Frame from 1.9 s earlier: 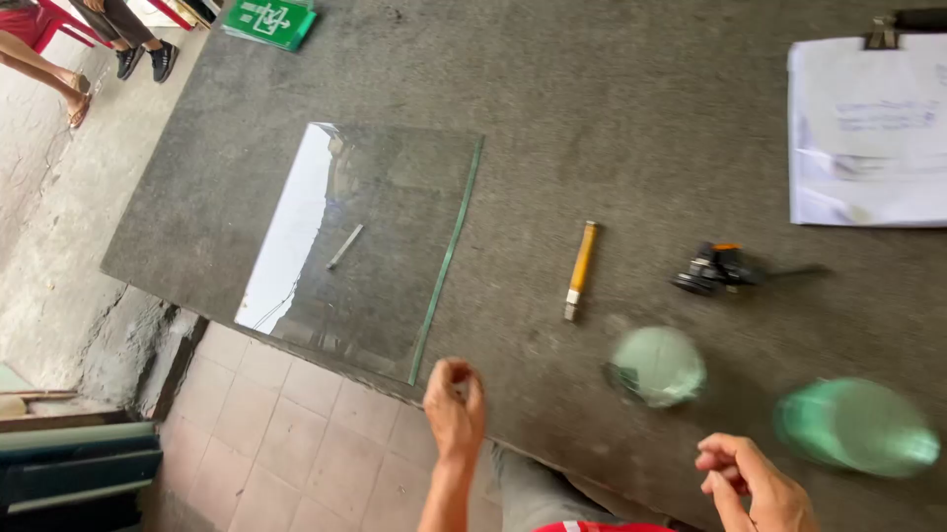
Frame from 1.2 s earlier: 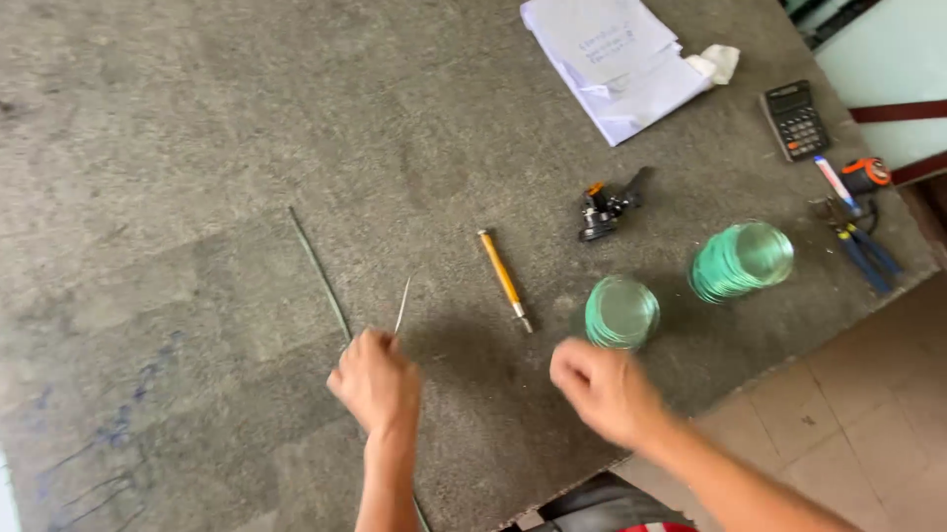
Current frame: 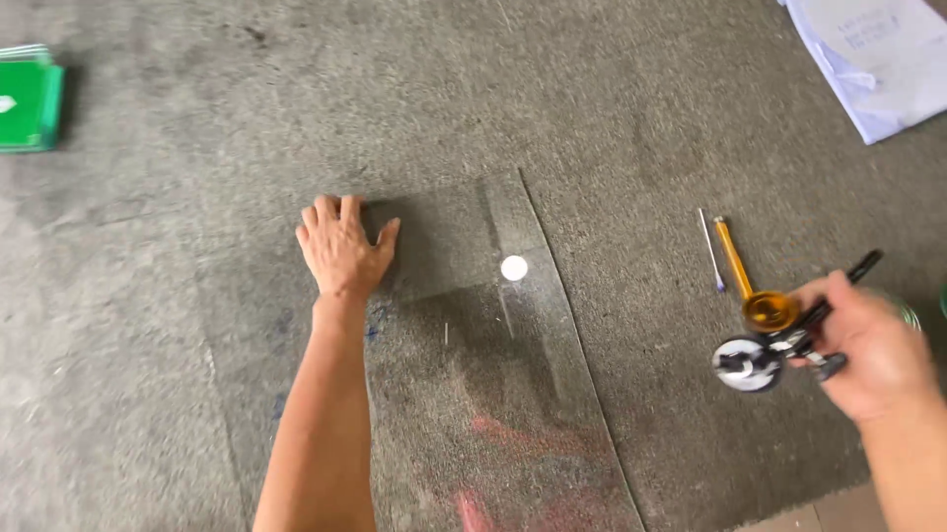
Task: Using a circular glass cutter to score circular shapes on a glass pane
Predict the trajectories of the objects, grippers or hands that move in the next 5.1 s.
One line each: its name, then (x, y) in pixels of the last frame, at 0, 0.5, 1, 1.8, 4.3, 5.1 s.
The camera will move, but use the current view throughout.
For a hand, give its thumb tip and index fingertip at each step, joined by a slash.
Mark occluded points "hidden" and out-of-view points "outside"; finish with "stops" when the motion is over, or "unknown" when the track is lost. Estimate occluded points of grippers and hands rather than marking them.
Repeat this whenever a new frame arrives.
black circular glass cutter with orange cup: (777, 343) (663, 335) (586, 302) (560, 242) (519, 319) (533, 279)
left hand: (397, 225)/(361, 209) (435, 255)/(391, 246) (579, 327)/(558, 268) (529, 253)/(511, 213) (471, 300)/(463, 278) (496, 296)/(489, 243)
right hand: (837, 282)/(804, 306) (731, 299)/(703, 313) (635, 262)/(616, 271) (626, 181)/(627, 168) (624, 269)/(623, 257) (589, 241)/(590, 239)

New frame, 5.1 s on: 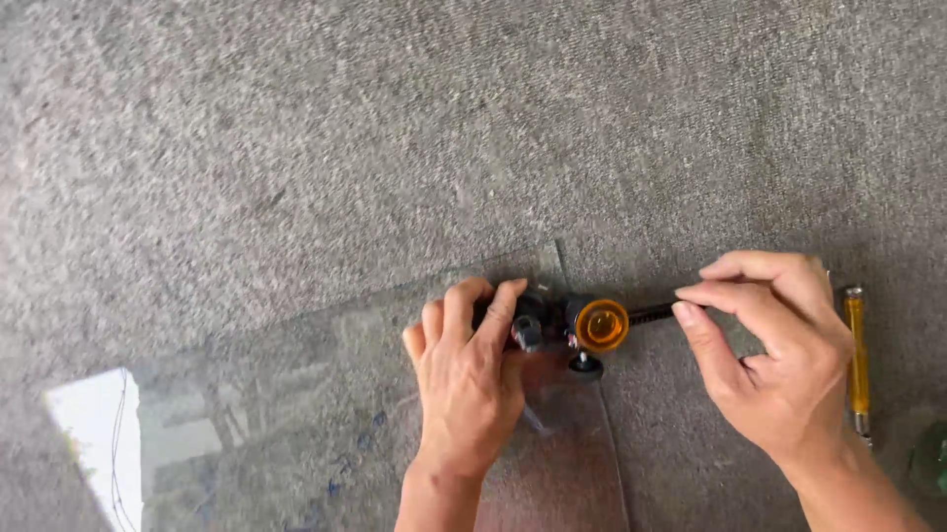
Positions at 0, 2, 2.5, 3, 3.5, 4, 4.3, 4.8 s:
black circular glass cutter with orange cup: (574, 325) outside outside (616, 292) stops
thin swab with purple tip: (874, 281) (874, 281) (810, 296) (754, 309) (887, 236) (651, 224) (648, 242) (657, 247)
right hand: (678, 304)/(678, 299) outside outside (777, 379)/(803, 349) (890, 266)/(894, 263) (662, 220)/(650, 223) (693, 230)/(670, 232) (693, 224)/(676, 237)

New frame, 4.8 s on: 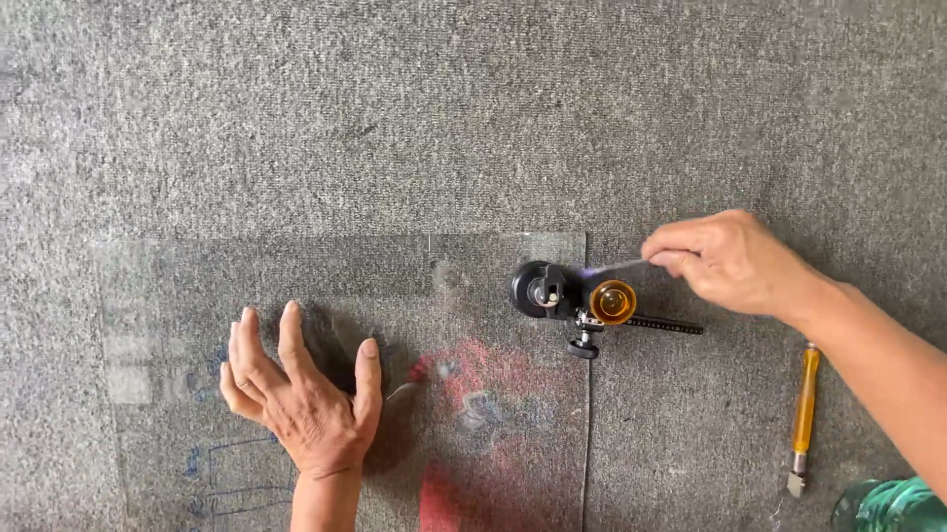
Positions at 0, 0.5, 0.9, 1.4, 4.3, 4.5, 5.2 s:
black circular glass cutter with orange cup: (582, 301) (582, 301) (582, 301) (582, 301) (567, 303) (569, 308) (436, 361)
thin swab with purple tip: (629, 265) (596, 202) (589, 220) (512, 310) (475, 445) stops
left hand: (370, 344)/(291, 311) (371, 344)/(289, 311) (369, 347)/(290, 311) (351, 355)/(282, 310) (385, 347)/(294, 301) (377, 359)/(281, 309) (433, 511)/(390, 443)
right hand: (664, 257)/(647, 263) (634, 205)/(624, 213) (629, 210)/(610, 216) (513, 345)/(518, 343) (654, 311)/(659, 306) (641, 335)/(651, 338) (451, 369)/(458, 338)

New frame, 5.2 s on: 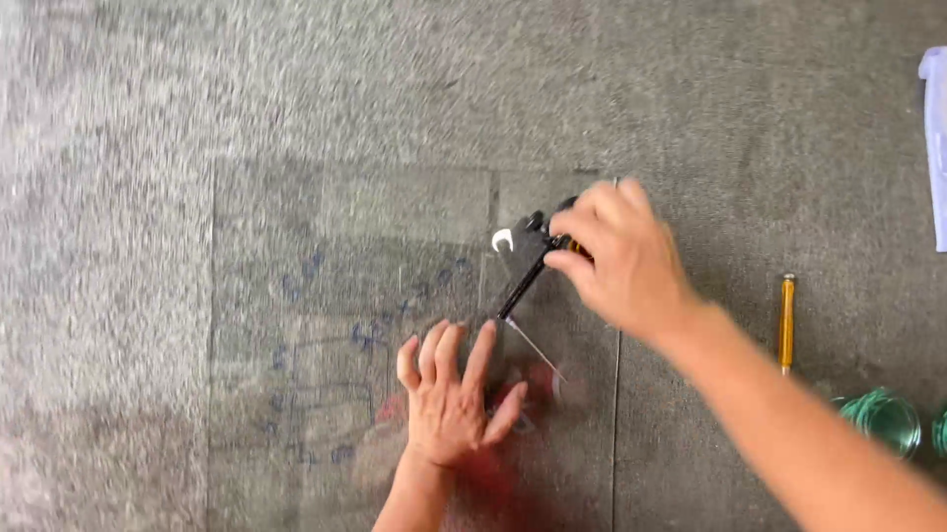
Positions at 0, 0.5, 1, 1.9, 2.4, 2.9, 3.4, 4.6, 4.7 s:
black circular glass cutter with orange cup: (545, 244) (538, 259) (595, 194) (614, 237) (605, 245) (604, 245) (587, 250) (745, 258) (745, 258)
yellow pen-style glass cutter: (787, 328) (787, 328) (787, 328) (787, 328) (787, 328) (787, 328) (787, 328) (733, 388) (662, 356)
left hand: (524, 387)/(490, 328) (522, 375)/(475, 323) (519, 370)/(470, 328) (594, 269)/(578, 202) (591, 255)/(579, 202) (575, 269)/(580, 192) (578, 257)/(579, 208) (653, 264)/(634, 215) (532, 261)/(491, 228)
right hand: (549, 259)/(558, 230) (545, 273)/(521, 206) (604, 163)/(660, 116) (644, 219)/(695, 238) (637, 239)/(685, 255) (678, 217)/(731, 191) (576, 219)/(587, 216) (739, 438)/(747, 422) (680, 396)/(683, 372)

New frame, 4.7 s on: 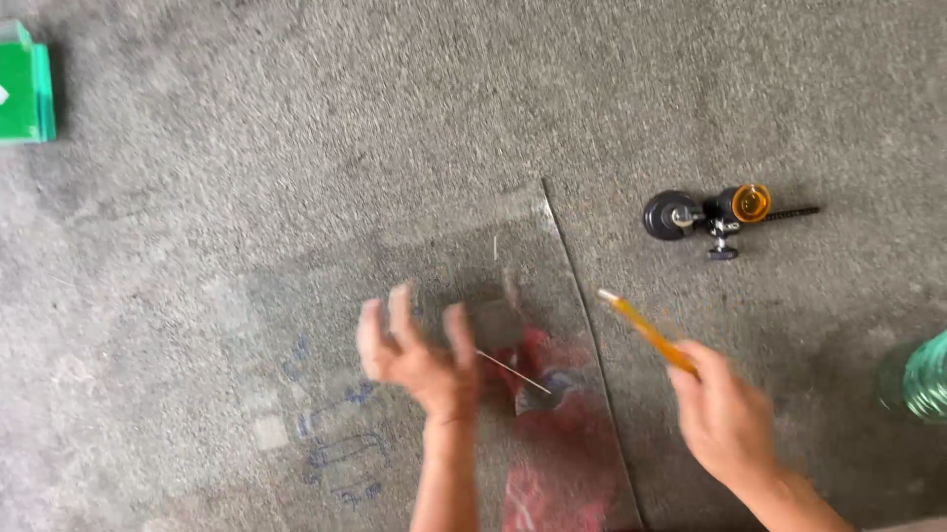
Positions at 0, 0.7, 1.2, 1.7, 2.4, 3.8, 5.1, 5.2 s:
black circular glass cutter with orange cup: (718, 214) (718, 214) (718, 214) (710, 209) (583, 328) (506, 265) (582, 321) (584, 324)
thin swab with purple tip: (511, 369) (511, 369) (511, 369) (484, 369) (442, 369) stops
yellow pen-style glass cutter: (654, 337) (548, 254) (737, 324) (726, 327) stops
left hand: (454, 305)/(400, 292) (426, 325)/(357, 307) (437, 334)/(377, 310) (502, 379)/(492, 366) (553, 359)/(539, 300) (510, 301)/(513, 281) unknown
right hand: (679, 377)/(681, 348) (572, 282)/(576, 267) (743, 365)/(754, 357) (746, 227)/(749, 209) (621, 343)/(626, 339) (532, 197)/(524, 173) (672, 284)/(686, 276) (675, 287)/(688, 280)

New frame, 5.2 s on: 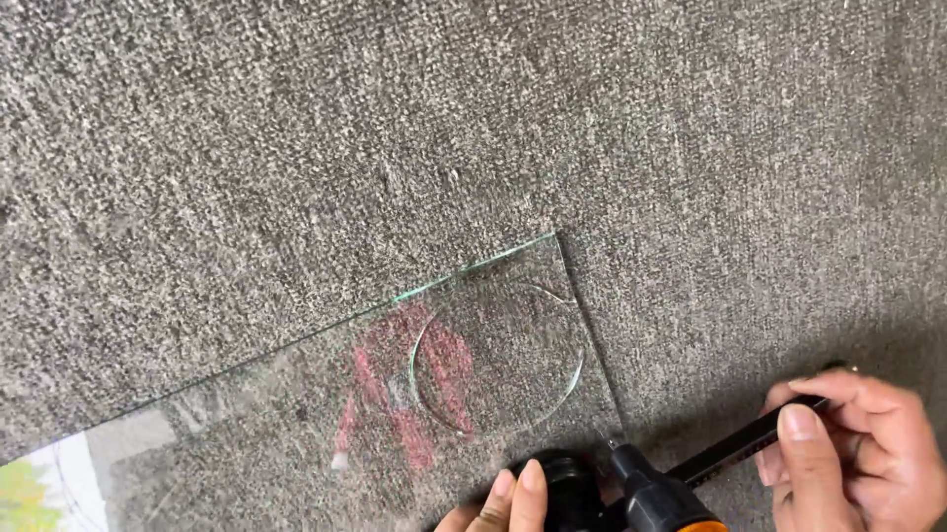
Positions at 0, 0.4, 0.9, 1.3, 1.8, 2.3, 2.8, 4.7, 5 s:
black circular glass cutter with orange cup: (644, 492) (650, 495) (603, 463) (638, 498) (636, 497) outside (593, 510) outside outside
right hand: (791, 405)/(805, 386) (791, 383)/(801, 366) (586, 280)/(578, 214) (765, 332)/(790, 299) (765, 437)/(755, 424) outside outside/(601, 507) outside (741, 497)/(730, 455)

